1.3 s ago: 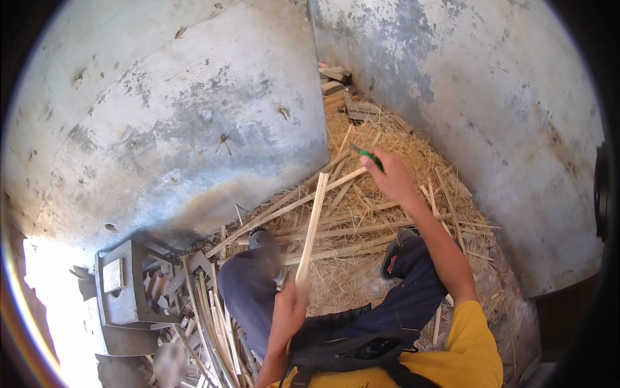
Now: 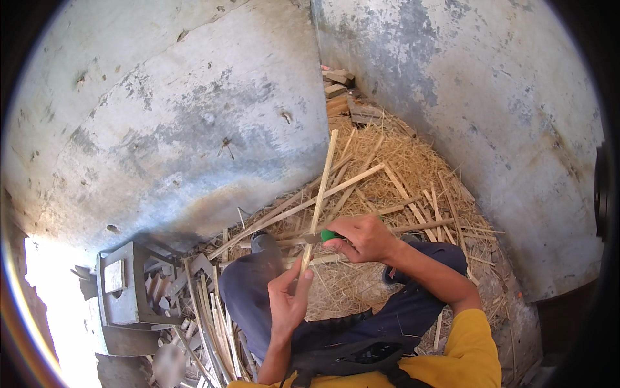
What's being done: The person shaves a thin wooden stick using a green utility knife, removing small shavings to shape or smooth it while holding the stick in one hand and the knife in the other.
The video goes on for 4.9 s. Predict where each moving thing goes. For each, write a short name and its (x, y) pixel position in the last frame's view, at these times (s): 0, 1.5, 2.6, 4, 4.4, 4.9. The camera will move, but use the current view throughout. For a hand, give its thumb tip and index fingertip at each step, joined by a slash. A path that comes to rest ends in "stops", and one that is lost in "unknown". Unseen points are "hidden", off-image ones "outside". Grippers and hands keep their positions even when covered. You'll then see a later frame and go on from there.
long thin wooden stick: (305, 262) (303, 259) (304, 269) (306, 248) (308, 252) (308, 253)
green utility knife: (332, 236) (330, 243) (366, 181) (338, 216) (339, 224) (342, 227)
left hand: (310, 272)/(304, 255) (312, 268)/(298, 253) (300, 266)/(322, 273) (307, 232)/(312, 230) (312, 235)/(308, 233) (316, 236)/(310, 236)
right hand: (325, 246)/(329, 233) (324, 252)/(327, 239) (352, 178)/(340, 174) (329, 221)/(333, 208) (330, 229)/(333, 220) (329, 229)/(331, 224)

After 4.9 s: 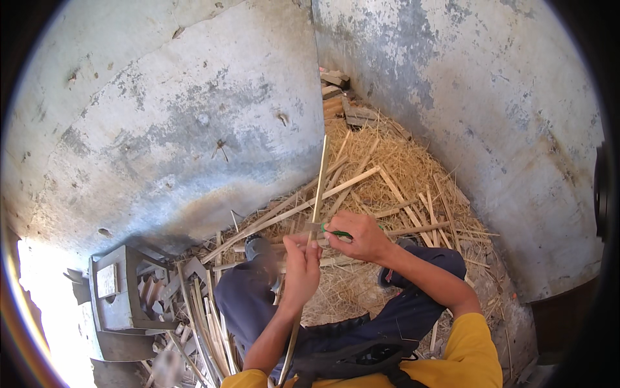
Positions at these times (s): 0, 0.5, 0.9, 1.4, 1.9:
long thin wooden stick: (306, 260) (303, 262) (302, 262) (310, 291) (321, 279)
green utility knife: (342, 234) (344, 226) (342, 219) (379, 161) (370, 176)
left hand: (314, 242)/(308, 243) (313, 244)/(304, 242) (312, 244)/(303, 243) (317, 274)/(308, 271) (325, 272)/(317, 267)
right hand: (329, 236)/(330, 230) (329, 234)/(329, 228) (330, 228)/(331, 222) (366, 158)/(370, 158) (353, 175)/(350, 167)

